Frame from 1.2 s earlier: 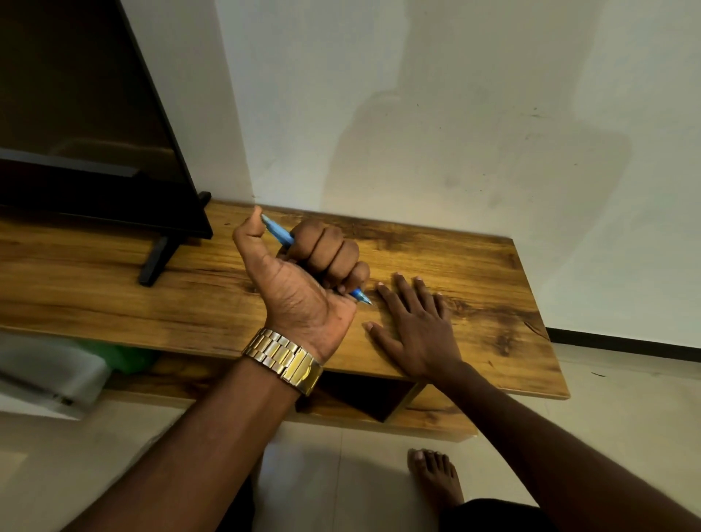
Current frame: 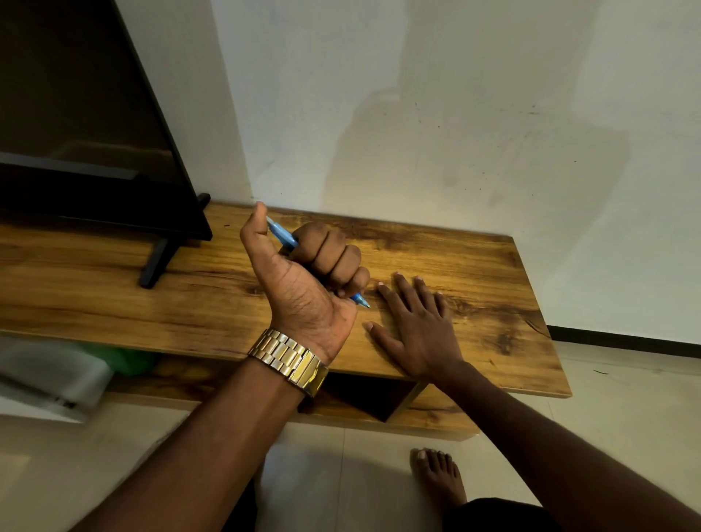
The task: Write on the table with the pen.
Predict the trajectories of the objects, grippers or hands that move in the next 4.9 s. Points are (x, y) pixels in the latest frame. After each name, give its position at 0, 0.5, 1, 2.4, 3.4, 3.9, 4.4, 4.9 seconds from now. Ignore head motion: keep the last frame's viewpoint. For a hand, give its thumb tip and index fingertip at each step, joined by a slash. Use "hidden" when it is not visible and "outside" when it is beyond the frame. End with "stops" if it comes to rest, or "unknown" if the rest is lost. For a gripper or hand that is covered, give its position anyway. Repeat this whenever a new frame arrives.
blue ballpoint pen: (317, 261) (315, 264) (311, 265) (304, 263) (306, 257) (308, 254) (299, 261) (297, 258)
left hand: (265, 205)/(299, 267) (261, 207)/(295, 266) (253, 212)/(290, 266) (248, 214)/(285, 265) unknown
right hand: (370, 321)/(382, 281) (369, 322)/(381, 282) (369, 322)/(381, 282) (369, 322)/(380, 281) (370, 320)/(381, 284) (370, 316)/(385, 278) (382, 339)/(383, 295) (387, 349)/(375, 296)

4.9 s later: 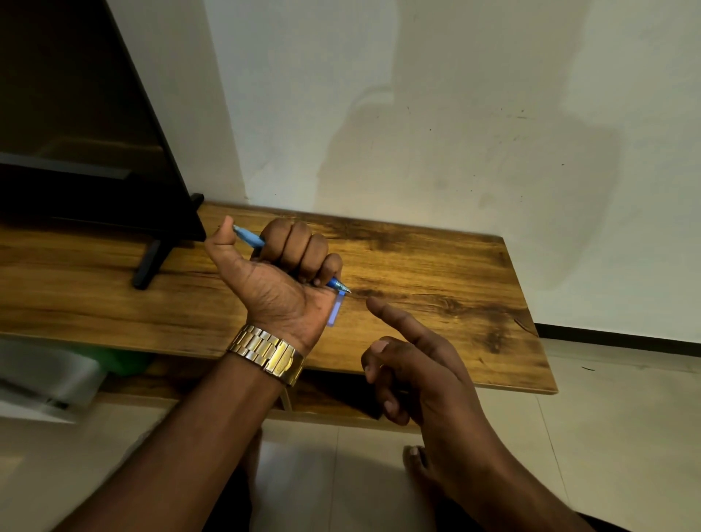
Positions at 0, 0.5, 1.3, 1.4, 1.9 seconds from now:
blue ballpoint pen: (291, 260) (293, 262) (338, 264) (343, 283) (367, 312)
left hand: (231, 217)/(273, 264) (235, 218)/(274, 265) (344, 257)/(357, 253) (352, 274)/(355, 273) (379, 308)/(365, 302)
right hand: (379, 348)/(368, 296) (365, 359)/(350, 297) (406, 292)/(401, 281) (406, 290)/(406, 278) (418, 293)/(421, 294)

